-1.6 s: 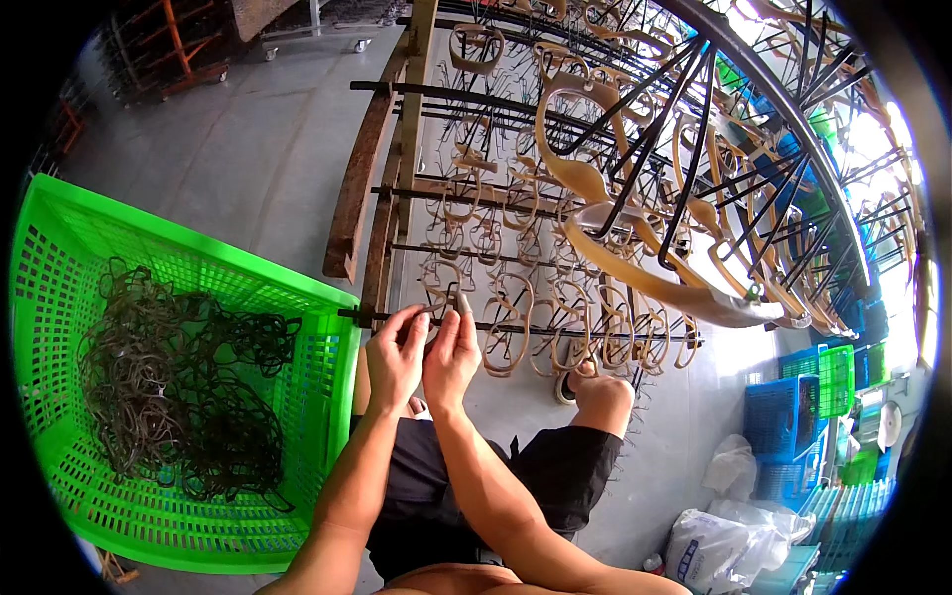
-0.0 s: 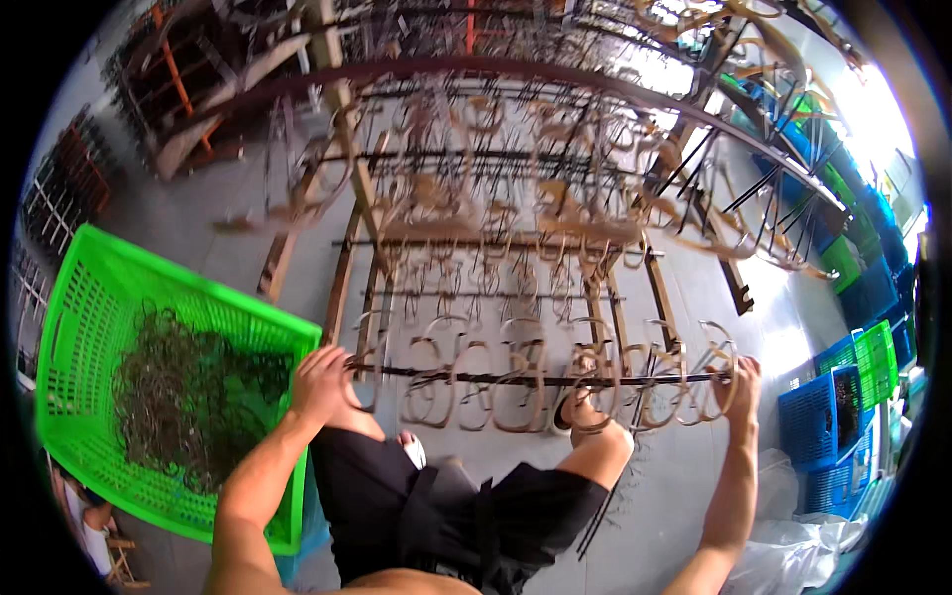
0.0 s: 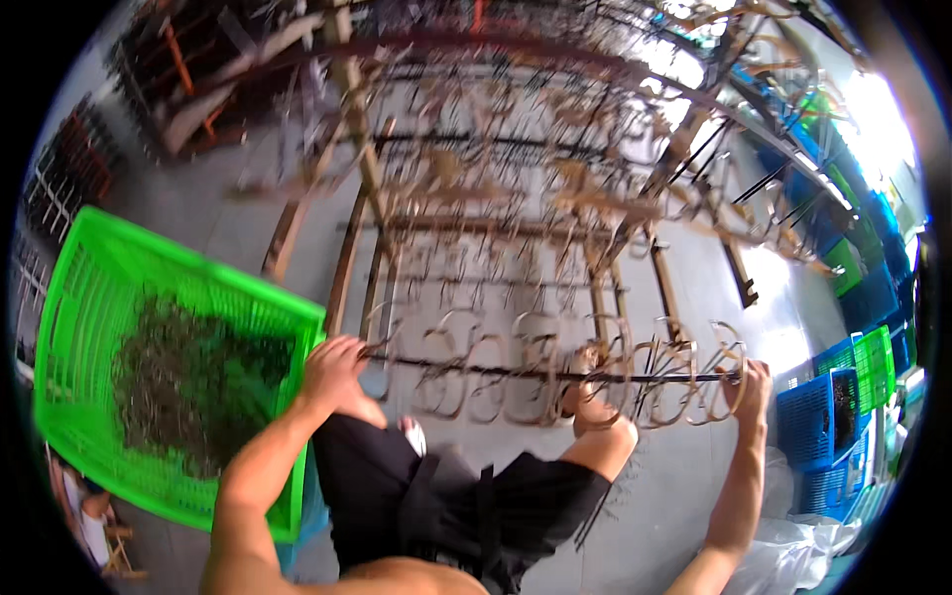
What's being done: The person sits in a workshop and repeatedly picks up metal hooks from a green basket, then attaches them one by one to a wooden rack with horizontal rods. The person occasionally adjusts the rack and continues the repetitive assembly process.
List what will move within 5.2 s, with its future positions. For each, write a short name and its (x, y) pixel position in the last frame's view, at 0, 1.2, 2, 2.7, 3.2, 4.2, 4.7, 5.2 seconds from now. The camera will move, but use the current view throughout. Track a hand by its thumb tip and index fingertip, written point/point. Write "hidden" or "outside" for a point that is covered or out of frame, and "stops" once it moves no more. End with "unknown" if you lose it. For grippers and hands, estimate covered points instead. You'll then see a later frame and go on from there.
black hook rod loaded with eyeglass frames: (541, 373) (497, 380) (493, 364) stops
black rod with wire hooks: hidden hidden (628, 440) (631, 422) (660, 436) (511, 356) (518, 341) (509, 339)
black rod with wire hooks: hidden hidden (625, 434) (628, 412) (650, 435) (614, 442) stops
left hand: (362, 361)/(360, 347) (320, 326)/(315, 322) (299, 310)/(286, 308) (296, 305)/(286, 303) (293, 321)/(286, 308) (361, 308)/(372, 316) (364, 326)/(374, 329) (293, 355)/(288, 351)
right hand: (721, 368)/(732, 374) (611, 381)/(622, 385) (625, 467)/(636, 471) (599, 500)/(583, 512) (632, 519)/(615, 535) (709, 420)/(732, 415) (639, 346)/(654, 337) (656, 367)/(677, 360)

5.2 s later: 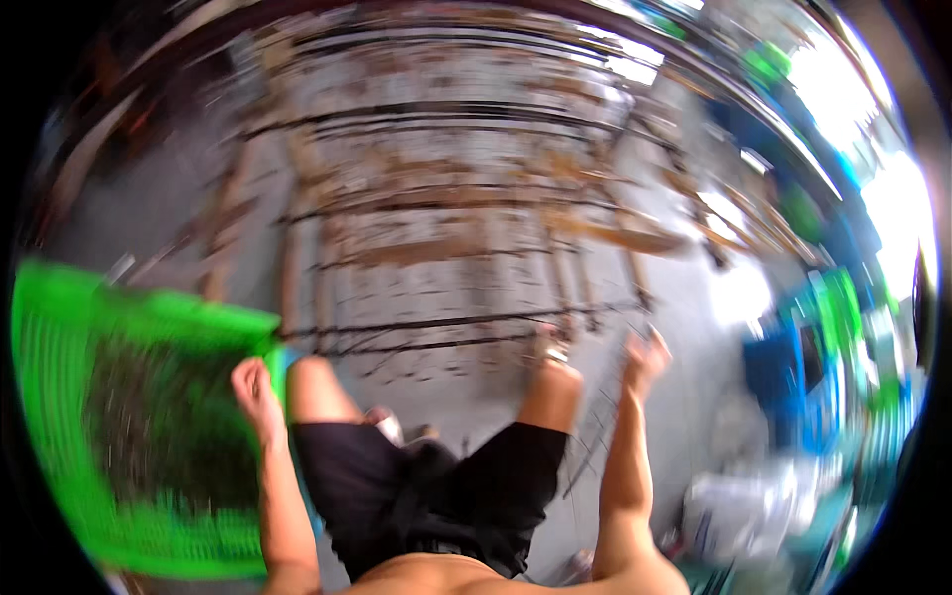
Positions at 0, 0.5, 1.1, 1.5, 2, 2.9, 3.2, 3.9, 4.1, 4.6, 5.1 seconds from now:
brown eyeglass frame: hidden hidden hidden (191, 414) (221, 419) (626, 306) (623, 303) (604, 300) (611, 301) stops
brown eyeglass frame: hidden hidden hidden (189, 414) (199, 415) (217, 393) (218, 403) (236, 401) (238, 400) (256, 408) (266, 403)
brown eyeglass frame: hidden hidden hidden (190, 414) (200, 415) (217, 393) (218, 403) (236, 401) (238, 400) (258, 419) (271, 411)
brown eyeglass frame: hidden hidden hidden (190, 414) (200, 415) (217, 393) (218, 403) (236, 401) (238, 400) (256, 408) (266, 403)
brown eyeglass frame: hidden hidden hidden (190, 414) (200, 415) (217, 393) (218, 403) (236, 401) (238, 400) (256, 408) (266, 403)
left hand: (260, 364)/(254, 359) (264, 385)/(247, 380) (259, 371)/(255, 368) (188, 407)/(188, 405) (197, 434)/(194, 432) (193, 372)/(200, 382) (194, 378)/(205, 385) (211, 378)/(221, 383) (211, 378)/(221, 380) (226, 396)/(240, 399) (240, 393)/(253, 393)
right hand: (630, 340)/(650, 333) (449, 411)/(452, 389) (390, 420)/(388, 404) (239, 438)/(234, 405) (257, 416)/(252, 415) (645, 311)/(638, 308) (643, 307)/(635, 309) (618, 303)/(616, 296) (627, 302)/(622, 298) stops

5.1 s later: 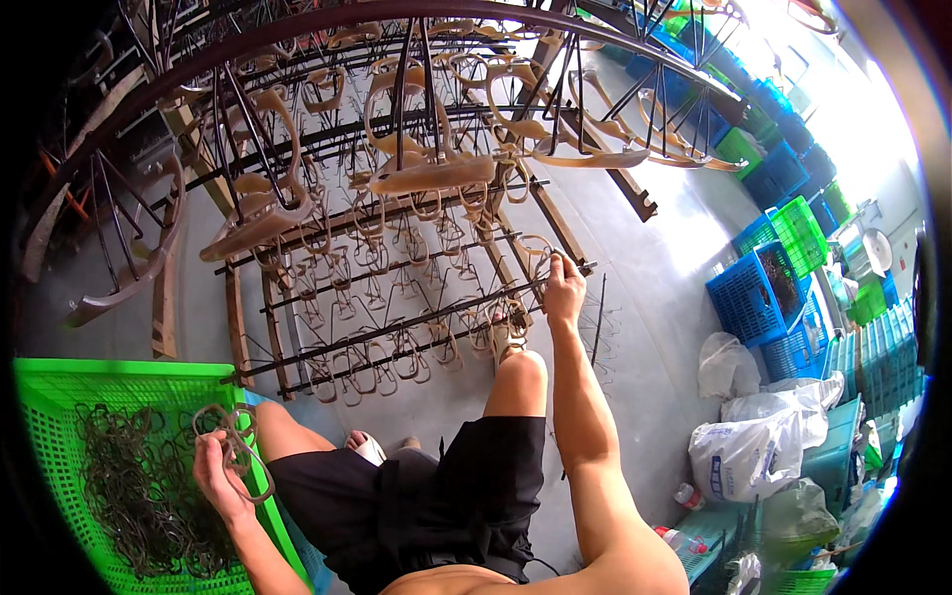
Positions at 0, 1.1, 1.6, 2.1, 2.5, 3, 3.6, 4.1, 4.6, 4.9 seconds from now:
brown eyeglass frame: (232, 446) (517, 274) (497, 275) (489, 279) (485, 277) (495, 285) stops
brown eyeglass frame: (238, 454) (312, 438) (318, 449) (313, 443) (360, 453) (385, 450) (460, 315) (447, 292) (447, 290) (426, 294)
brown eyeglass frame: (232, 446) (312, 439) (317, 450) (312, 445) (316, 456) (357, 443) (333, 440) (343, 440) stops
brown eyeglass frame: (232, 446) (312, 439) (317, 450) (312, 445) (316, 456) (357, 443) (333, 440) (339, 446) stops
left hand: (207, 442)/(218, 440) (310, 466)/(307, 438) (300, 472)/(297, 445) (297, 454)/(295, 440) (318, 462)/(321, 452) (345, 448)/(352, 435) (327, 462)/(298, 414) (317, 457)/(312, 435) stops
right hand: (555, 257)/(549, 257) (530, 282)/(524, 276) (520, 281)/(512, 279) (507, 287)/(501, 281) (503, 285)/(502, 278) (421, 444)/(409, 419) (471, 301)/(467, 296) (469, 301)/(463, 295) (470, 298)/(462, 291) (443, 306)/(441, 295)

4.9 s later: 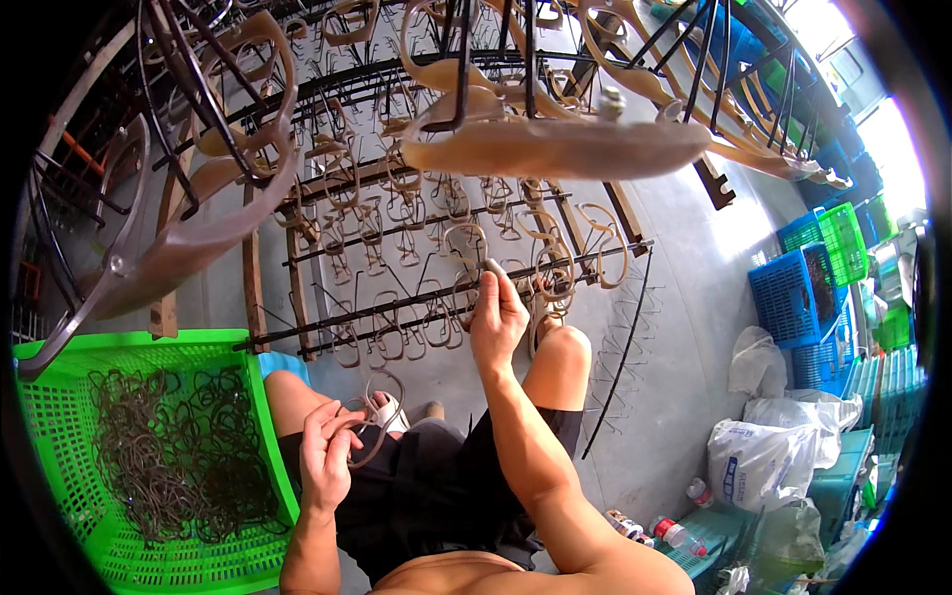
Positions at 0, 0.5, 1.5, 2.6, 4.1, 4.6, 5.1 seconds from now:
brown eyeglass frame: (472, 260) (492, 258) (486, 275) stops
brown eyeglass frame: (372, 416) (363, 414) (438, 277) (422, 272) (433, 286) stops
brown eyeglass frame: (366, 422) (357, 422) (320, 422) (325, 420) (374, 285) stops
left hand: (342, 430)/(337, 408) (344, 437)/(354, 429) (320, 445)/(323, 424) (313, 430)/(317, 420) (236, 404)/(231, 400) (261, 427)/(249, 423) (262, 433)/(255, 429)
right hand: (490, 276)/(487, 263) (503, 276)/(517, 260) (453, 285)/(451, 279) (435, 276)/(433, 270) (385, 301)/(389, 285) (395, 289)/(395, 281) (391, 297)/(386, 288)

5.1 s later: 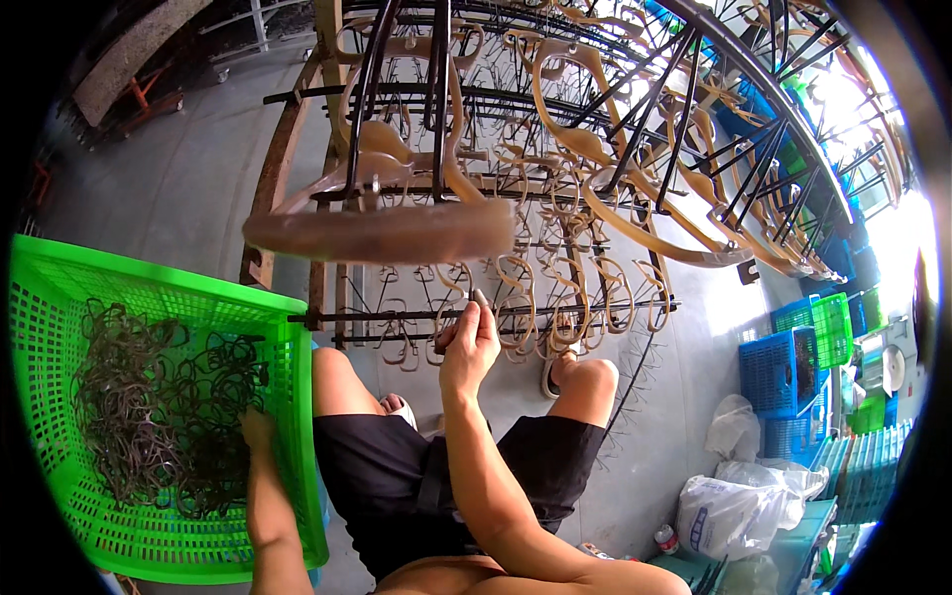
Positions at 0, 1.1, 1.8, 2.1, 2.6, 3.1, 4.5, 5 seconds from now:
brown eyeglass frame: (457, 295) (453, 300) (442, 307) (442, 307) (442, 307) (442, 307) hidden hidden
brown eyeglass frame: hidden (278, 412) (302, 422) (399, 317) (388, 317) (373, 304) hidden hidden
brown eyeglass frame: hidden (277, 412) (273, 432) (282, 348) (336, 303) (340, 306) (403, 432) (399, 404)
left hand: (263, 413)/(253, 408) (279, 427)/(277, 412) (255, 423)/(269, 409) (288, 361)/(297, 360) (353, 320)/(347, 311) (343, 317)/(341, 317) (384, 437)/(386, 414) (366, 432)/(378, 420)
right hand: (474, 305)/(465, 296) (459, 306)/(458, 291) (337, 419)/(327, 387) (414, 316)/(408, 304) (400, 307)/(398, 300) (380, 311)/(382, 293) (419, 398)/(397, 406) (426, 424)/(420, 388)

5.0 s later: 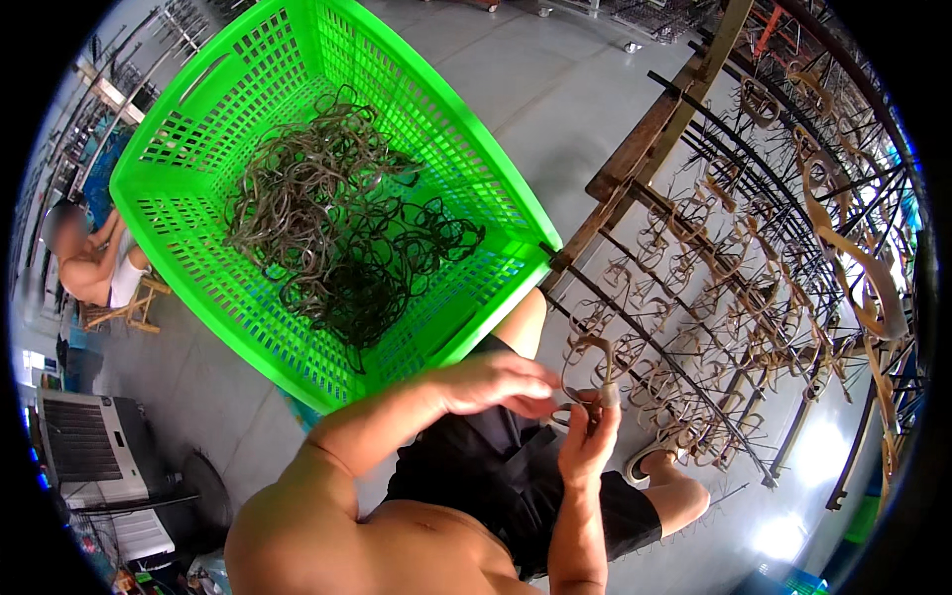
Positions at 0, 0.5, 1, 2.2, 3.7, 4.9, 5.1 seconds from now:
brown eyeglass frame: (586, 379) (795, 485) (782, 460) hidden (787, 465) stops
brown eyeglass frame: hidden hidden (356, 255) (462, 276) (769, 447) (778, 448) (778, 448)
bunch of brown eyeglass frames: hidden hidden (359, 257) (466, 279) (600, 419) (694, 426) (710, 427)
left hand: (538, 377)/(551, 377) (327, 310)/(336, 288) (365, 254)/(369, 245) (432, 283)/(427, 264) (572, 410)/(579, 400) (649, 496)/(667, 504) (650, 483)/(667, 485)
right hand: (581, 410)/(607, 381) (785, 506)/(786, 498) (779, 470)/(777, 463) (768, 456)/(777, 460) (765, 449)/(763, 441) (675, 468)/(689, 444) (700, 468)/(702, 440)

